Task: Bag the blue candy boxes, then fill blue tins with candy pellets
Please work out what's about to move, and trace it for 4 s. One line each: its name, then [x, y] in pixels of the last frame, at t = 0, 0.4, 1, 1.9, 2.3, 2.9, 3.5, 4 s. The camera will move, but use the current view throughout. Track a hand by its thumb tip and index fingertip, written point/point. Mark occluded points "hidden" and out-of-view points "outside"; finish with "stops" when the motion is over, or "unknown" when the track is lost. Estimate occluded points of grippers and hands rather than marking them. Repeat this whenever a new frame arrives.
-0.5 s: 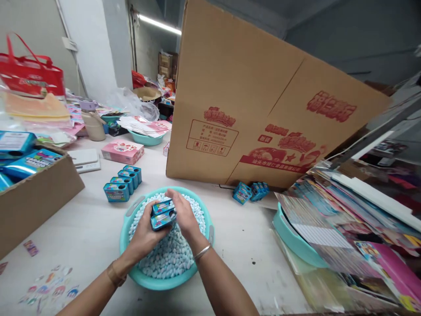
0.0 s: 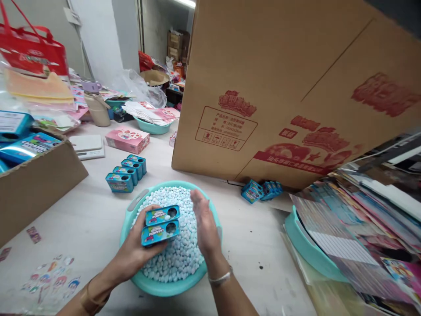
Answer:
pair of blue candy tins: [161, 225] [162, 217] [161, 236] [274, 208] [256, 204] hidden hidden [225, 267]
blue candy tin: hidden hidden hidden hidden hidden hidden outside [9, 204]
left hand: [168, 236]/[159, 207] [163, 242]/[156, 208] [159, 256]/[161, 220] [175, 222]/[170, 185] unknown
right hand: [203, 202]/[193, 191] [203, 220]/[198, 196] [227, 229]/[207, 213] [226, 209]/[240, 180] [246, 206]/[254, 193] [194, 196]/[189, 190] outside outside/[7, 162]

